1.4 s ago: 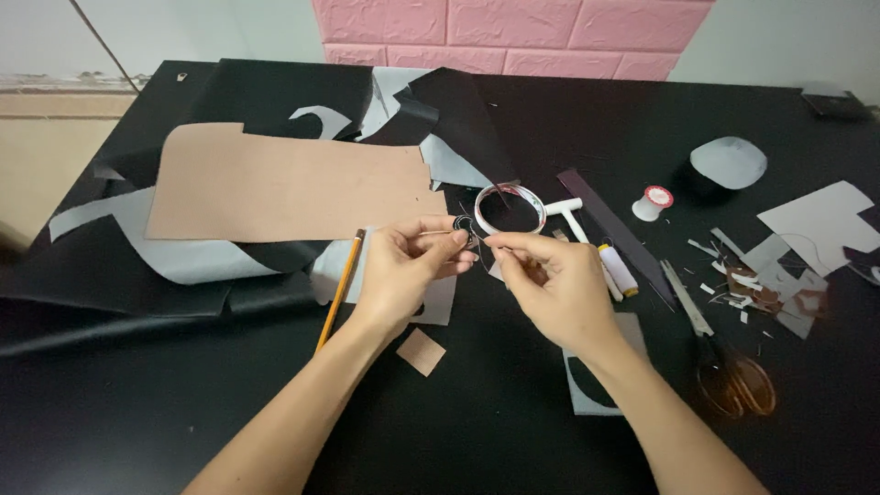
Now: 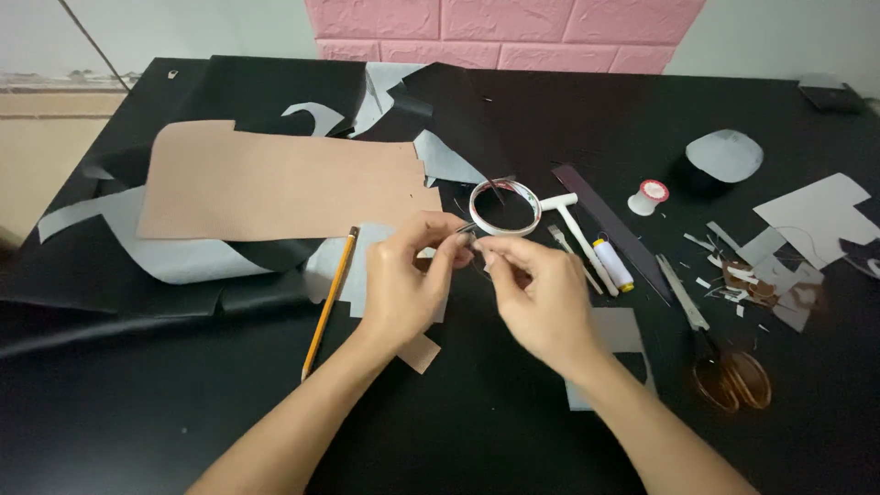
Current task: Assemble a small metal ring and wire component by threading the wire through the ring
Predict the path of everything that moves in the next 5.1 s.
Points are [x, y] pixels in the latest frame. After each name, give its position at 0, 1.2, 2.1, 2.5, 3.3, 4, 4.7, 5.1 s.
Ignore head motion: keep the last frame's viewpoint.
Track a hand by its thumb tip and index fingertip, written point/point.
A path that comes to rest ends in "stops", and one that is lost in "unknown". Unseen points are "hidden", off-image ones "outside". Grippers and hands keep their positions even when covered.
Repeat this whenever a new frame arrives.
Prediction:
small black piece with ring loops: [467, 241] [485, 257] [479, 247] [481, 250] [477, 252] [480, 256] [481, 238] [443, 226]
thin silvery wire thread: [481, 269] [492, 264] [486, 258] [487, 261] [480, 263] [480, 265] [486, 247] [462, 251]
left hand: [463, 235]/[468, 228] [473, 255]/[476, 269] [481, 238]/[485, 220] [476, 241]/[479, 224] [467, 240]/[480, 228] [475, 241]/[489, 237] [471, 238]/[471, 245] [436, 225]/[437, 240]
right hand: [490, 257]/[472, 245] [501, 261]/[483, 270] [501, 245]/[476, 235] [501, 244]/[476, 236] [496, 247]/[473, 241] [498, 248]/[482, 251] [483, 250]/[484, 253] [488, 246]/[476, 227]

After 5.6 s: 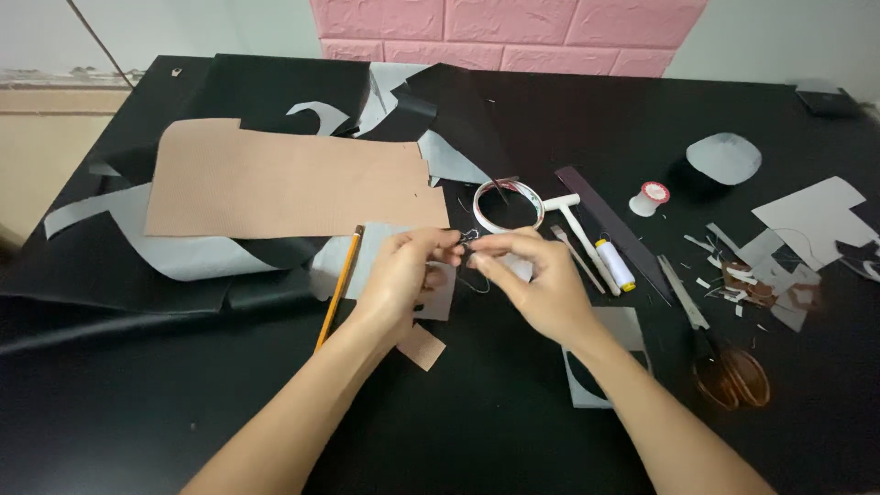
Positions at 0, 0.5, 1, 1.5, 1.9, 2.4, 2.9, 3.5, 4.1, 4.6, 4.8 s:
small black piece with ring loops: [466, 242] [466, 238] [437, 210] [431, 207] [478, 254] [483, 266] [487, 270] [477, 265] stops
thin silvery wire thread: [474, 282] [475, 280] [461, 238] [429, 224] [468, 294] [478, 310] [480, 312] [480, 303] [480, 298] stops
left hand: [456, 235]/[460, 253] [456, 235]/[463, 251] [425, 213]/[431, 227] [417, 205]/[424, 222] [468, 245]/[473, 264] [469, 263]/[480, 280] [480, 271]/[478, 285] [468, 270]/[461, 282] [468, 263]/[468, 284] [465, 259]/[462, 275] [473, 262]/[466, 280]
right hand: [474, 263]/[471, 247] [483, 258]/[464, 241] [486, 255]/[471, 236] [511, 237]/[492, 221] [470, 281]/[466, 264] [474, 288]/[475, 274] [484, 288]/[478, 274] [494, 277]/[481, 245] [479, 260]/[476, 256] [474, 261]/[471, 249] [480, 257]/[478, 244]

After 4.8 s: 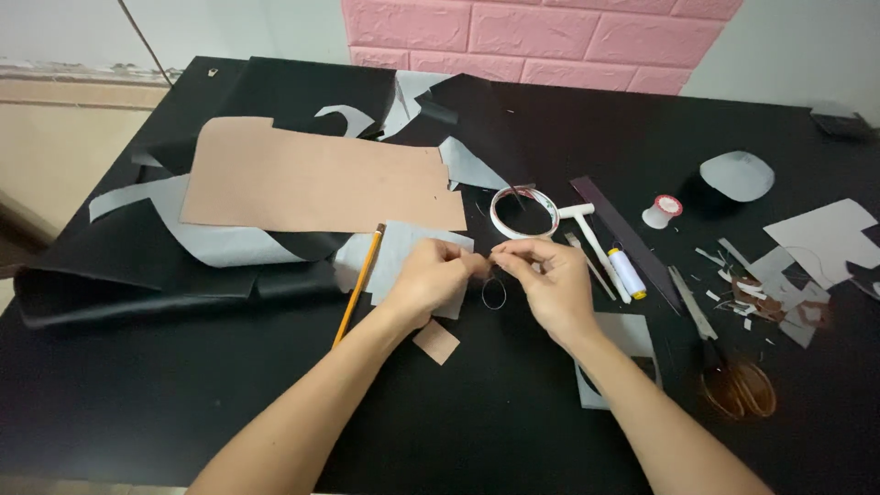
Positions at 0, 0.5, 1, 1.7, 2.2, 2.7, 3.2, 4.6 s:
small black piece with ring loops: [488, 267] [482, 245] [445, 205] [487, 218] [496, 232] [508, 246] [495, 232] [496, 233]
thin silvery wire thread: [494, 294] [518, 242] [489, 257] [494, 274] [493, 279] [503, 287] stops
left hand: [489, 262]/[481, 280] [471, 248]/[468, 263] [439, 213]/[442, 227] [488, 231]/[485, 220] [493, 241]/[496, 238] [507, 257]/[506, 243] [495, 243]/[489, 233] [495, 241]/[491, 232]
right hand: [496, 257]/[495, 245] [576, 206]/[576, 202] [517, 249]/[505, 236] [526, 236]/[516, 216] [518, 243]/[509, 230] [514, 244]/[506, 232] [509, 253]/[500, 254] [512, 250]/[499, 246]

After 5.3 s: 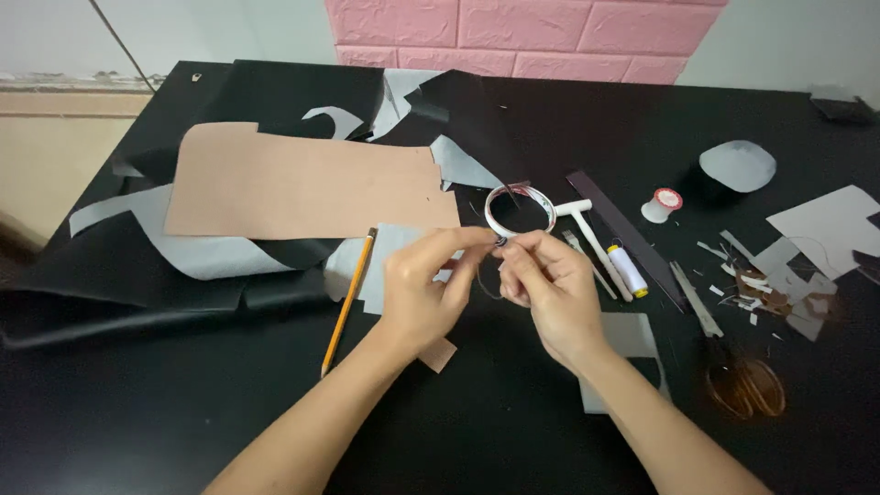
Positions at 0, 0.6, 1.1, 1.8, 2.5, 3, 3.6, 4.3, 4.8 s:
small black piece with ring loops: [499, 242] [495, 236] [491, 237] [483, 265] [484, 270] [476, 248] [471, 236] [499, 232] [489, 243]
thin silvery wire thread: [484, 283] [497, 254] [494, 257] [484, 301] [489, 306] [472, 280] [477, 270] [484, 278] [492, 270]
left hand: [487, 245]/[496, 236] [497, 247]/[499, 234] [495, 247]/[498, 238] [484, 276]/[484, 273] [485, 283]/[486, 279] [477, 252]/[473, 256] [473, 242]/[464, 238] [494, 240]/[494, 220] [477, 245]/[484, 236]
right hand: [506, 247]/[492, 253] [505, 252]/[496, 245] [501, 256]/[489, 256] [499, 280]/[490, 270] [497, 282]/[490, 270] [475, 283]/[481, 274] [483, 263]/[486, 237] [504, 240]/[497, 246] [493, 251]/[488, 255]

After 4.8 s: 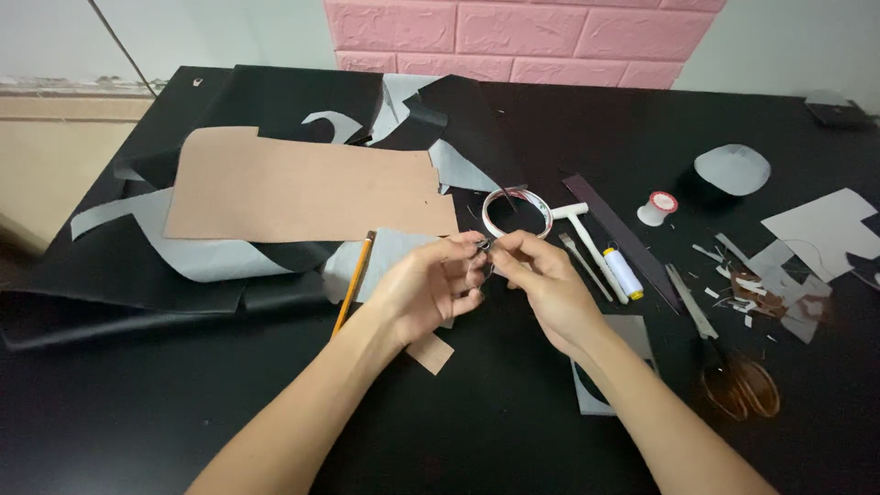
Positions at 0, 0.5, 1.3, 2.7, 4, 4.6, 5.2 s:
small black piece with ring loops: [485, 246] [489, 259] [491, 262] [462, 218] [485, 235] [485, 237] [492, 250]
thin silvery wire thread: [488, 272] [487, 272] [494, 271] [488, 267] [486, 281] [486, 284] [496, 290]
left hand: [474, 247]/[481, 239] [480, 261]/[484, 255] [489, 272]/[483, 261] [445, 225]/[450, 233] [480, 248]/[476, 235] [481, 248]/[479, 235] [489, 256]/[489, 245]
right hand: [489, 254]/[484, 257] [492, 262]/[487, 260] [503, 247]/[493, 260] [501, 266]/[486, 266] [501, 257]/[490, 243] [503, 259]/[489, 242] [508, 259]/[496, 258]

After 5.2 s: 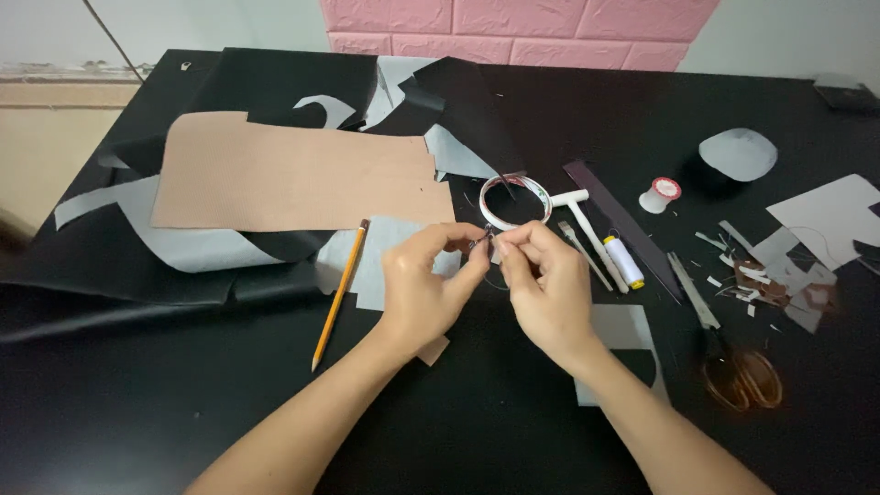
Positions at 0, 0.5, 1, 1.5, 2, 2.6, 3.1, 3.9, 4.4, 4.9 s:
small black piece with ring loops: [488, 238] [493, 236] [476, 221] [477, 226] [480, 228] [480, 229] [486, 237] [486, 251] stops
thin silvery wire thread: [492, 279] [495, 275] [487, 258] [490, 265] [485, 273] [485, 274] [486, 271] [500, 282] [504, 287] [506, 289]
left hand: [485, 244]/[485, 233] [486, 251]/[494, 242] [473, 232]/[470, 220] [476, 235]/[475, 225] [475, 236]/[478, 229] [473, 236]/[478, 231] [474, 246]/[482, 236] [477, 261]/[478, 260] stops
right hand: [505, 247]/[493, 246] [506, 242]/[497, 251] [505, 232]/[493, 222] [511, 235]/[496, 224] [496, 242]/[480, 250] [494, 243]/[479, 246] [490, 244]/[478, 246] [486, 264]/[481, 249] stops

